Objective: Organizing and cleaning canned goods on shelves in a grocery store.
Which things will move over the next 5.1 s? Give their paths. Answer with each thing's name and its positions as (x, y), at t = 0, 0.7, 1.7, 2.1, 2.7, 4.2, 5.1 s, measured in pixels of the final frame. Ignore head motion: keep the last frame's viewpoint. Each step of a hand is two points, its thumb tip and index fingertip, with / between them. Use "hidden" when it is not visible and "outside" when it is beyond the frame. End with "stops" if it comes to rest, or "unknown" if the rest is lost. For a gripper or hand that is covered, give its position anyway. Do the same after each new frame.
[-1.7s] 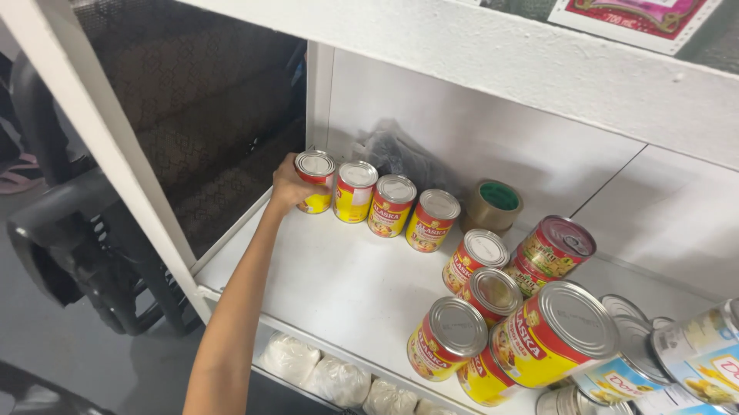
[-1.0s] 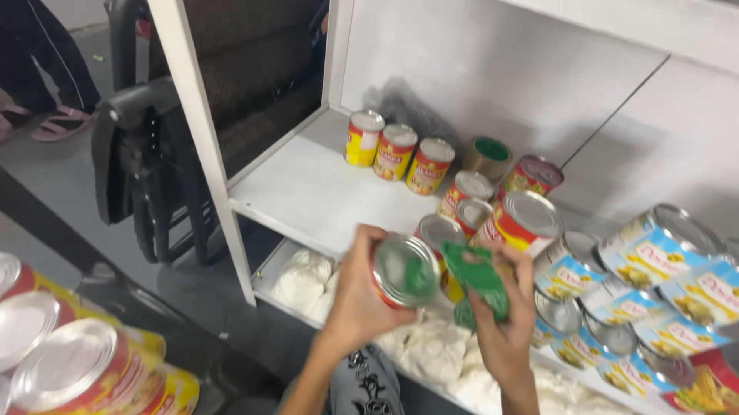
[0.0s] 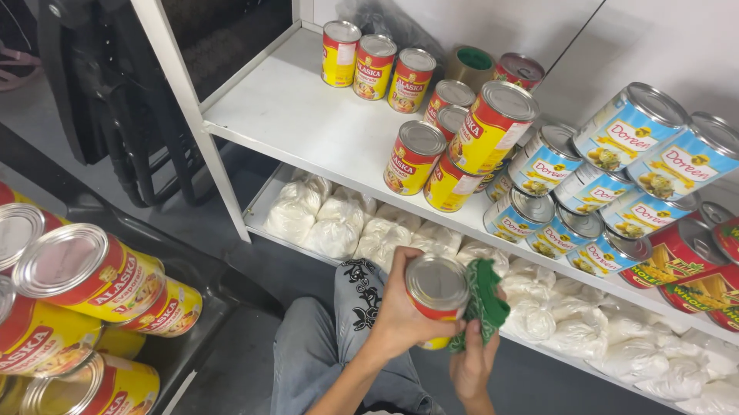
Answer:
green patterned cloth: (486, 300) (463, 329) (445, 294) (420, 295) (356, 259) (308, 79) (309, 96)
red and yellow Alaska can: (436, 299) (432, 288) (400, 275) (361, 305) (301, 278) (289, 85) (283, 64)
left hand: (460, 324)/(422, 258) (465, 307)/(415, 257) (439, 294)/(369, 232) (381, 319)/(364, 253) (326, 289)/(302, 230) (301, 109)/(276, 77) (295, 91)/(266, 61)
right hand: (470, 326)/(479, 292) (481, 321)/(462, 299) (413, 319)/(444, 264) (420, 297)/(400, 272) (315, 330)/(328, 243) (283, 99)/(299, 64) (303, 98)/(306, 69)

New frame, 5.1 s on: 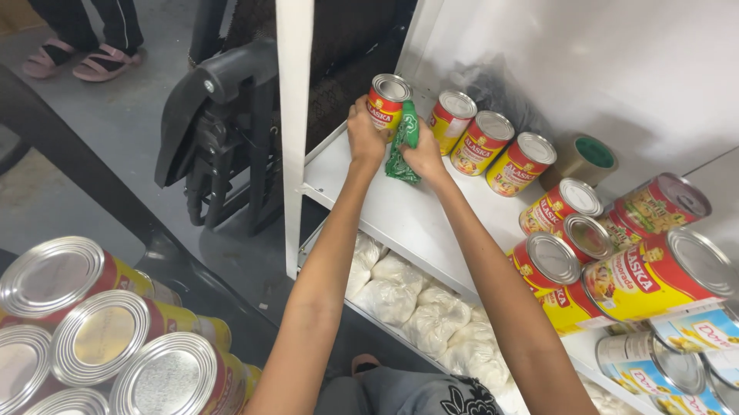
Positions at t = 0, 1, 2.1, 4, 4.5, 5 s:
green patterned cloth: (404, 143) (451, 96) (526, 409) (456, 373) (483, 329) (478, 400)
red and yellow Alaska can: (450, 121) (441, 128) outside (511, 410) outside outside
left hand: (389, 133)/(368, 96) (388, 134)/(371, 107) outside/(473, 390) outside/(437, 293) outside/(406, 314) outside/(417, 328)
right hand: (398, 145)/(407, 113) (442, 119)/(460, 88) outside/(471, 376) (422, 393)/(432, 335) (499, 359)/(466, 321) outside/(457, 339)

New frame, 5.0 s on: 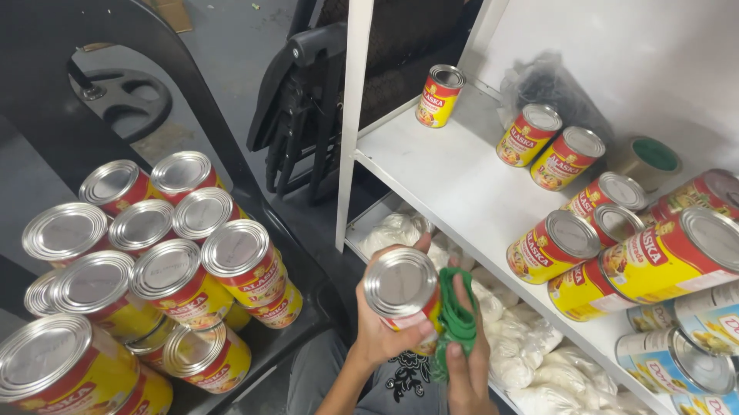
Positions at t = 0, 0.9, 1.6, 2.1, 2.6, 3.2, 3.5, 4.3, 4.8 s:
green patterned cloth: (456, 317) (405, 272) (420, 292) (429, 305) (424, 206) (389, 188) (390, 167) (416, 146) (423, 252)
red and yellow Alaska can: (404, 296) (439, 302) (464, 303) (475, 242) (451, 172) (432, 125) (422, 95) (413, 98) (405, 96)
left hand: (427, 327)/(412, 249) (425, 307)/(419, 246) (440, 340)/(414, 319) (449, 280)/(423, 269) (440, 203)/(428, 167) (427, 156)/(405, 130) (419, 129)/(399, 107) (425, 115)/(402, 108) (500, 149)/(491, 117)
right hand: (451, 338)/(449, 274) (413, 328)/(465, 278) (463, 334)/(489, 295) (474, 264)/(503, 231) (443, 196)/(469, 149) (423, 148)/(446, 126) (417, 121)/(436, 102) (425, 136)/(438, 119) unknown

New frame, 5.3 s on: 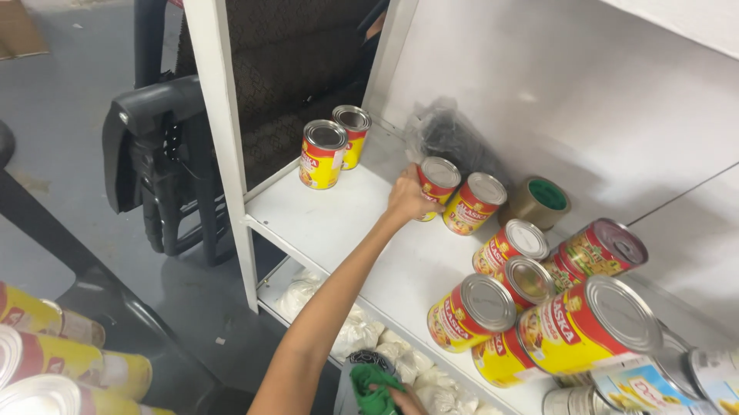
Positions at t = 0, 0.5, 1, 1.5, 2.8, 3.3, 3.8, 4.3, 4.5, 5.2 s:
green patterned cloth: (375, 390) (504, 384) outside outside outside outside outside (411, 360) (345, 402) (349, 273)
red and yellow Alaska can: (433, 188) (426, 298) (394, 403) outside outside outside outside outside outside (342, 376)
left hand: (441, 209)/(420, 173) (446, 326)/(424, 251) (387, 394)/(374, 317) outside/(373, 404) outside/(409, 404) outside outside/(299, 387) outside/(318, 397) outside/(333, 400) (351, 385)/(346, 313)
right hand: (381, 385)/(371, 383) outside/(518, 363) outside outside outside/(413, 410) (409, 410)/(387, 392) outside/(392, 401) (410, 396)/(401, 365) outside/(342, 405) (372, 387)/(363, 290)

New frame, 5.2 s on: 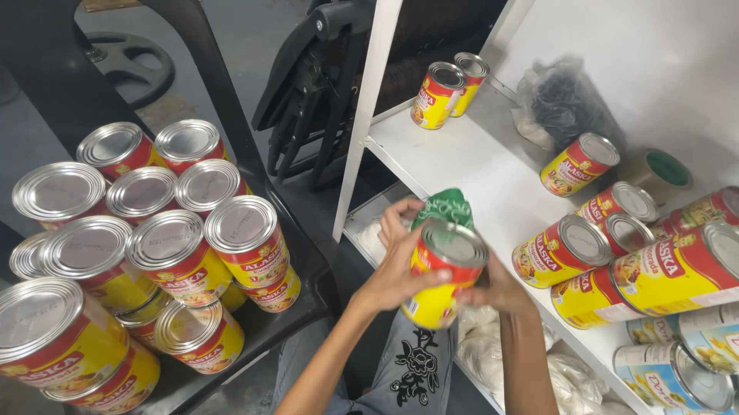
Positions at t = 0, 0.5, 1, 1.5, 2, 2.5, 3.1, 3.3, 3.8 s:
green patterned cloth: (446, 210) (491, 107) (454, 100) (442, 104) (431, 130) (434, 131) (485, 322) (498, 338) (509, 239)
red and yellow Alaska can: (442, 274) (452, 130) (427, 113) (422, 89) (418, 83) (422, 84) (423, 102) stops
red and yellow Alaska can: (560, 251) (560, 251) (560, 251) (560, 251) (560, 251) (560, 251) (567, 243) (568, 250) (471, 272)
left hand: (456, 276)/(448, 232) (439, 167)/(430, 133) (419, 143)/(406, 109) (416, 123)/(402, 86) (414, 113)/(399, 79) (417, 123)/(401, 80) (551, 278)/(549, 194) (565, 280)/(560, 218) (490, 288)/(497, 229)
right hand: (451, 304)/(453, 229) (426, 135)/(484, 109) (409, 133)/(446, 106) (405, 109)/(435, 102) (401, 110)/(423, 118) (421, 125)/(441, 131) (470, 326)/(483, 319) (482, 346)/(499, 338) (516, 289)/(511, 250)

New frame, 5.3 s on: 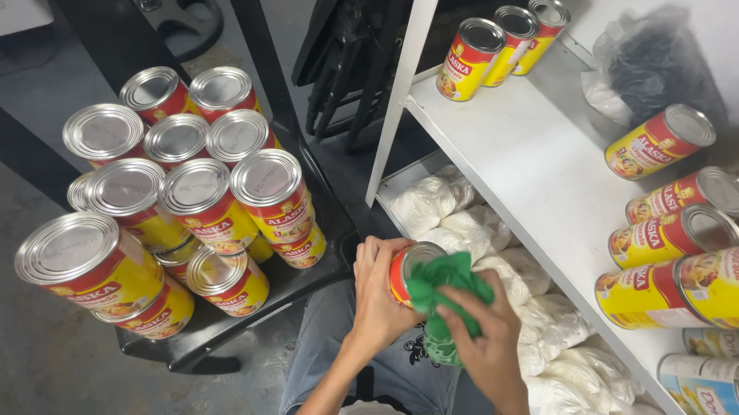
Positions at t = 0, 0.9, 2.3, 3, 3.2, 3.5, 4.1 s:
green patterned cloth: (448, 297) (435, 343) (454, 271) (472, 227) (484, 196) (527, 60) (476, 42)
red and yellow Alaska can: (413, 273) (435, 291) (440, 324) (441, 285) (456, 252) (480, 119) (444, 87)
left hand: (432, 296)/(414, 247) (459, 312)/(422, 254) (424, 368)/(447, 282) (437, 296)/(450, 258) (437, 250)/(433, 214) (440, 217)/(426, 189) (438, 135)/(429, 101)
right hand: (440, 309)/(441, 290) (456, 301)/(440, 281) (467, 372)/(455, 347) (449, 305)/(460, 227) (458, 261)/(471, 187) (469, 121)/(506, 62) (425, 79)/(469, 41)

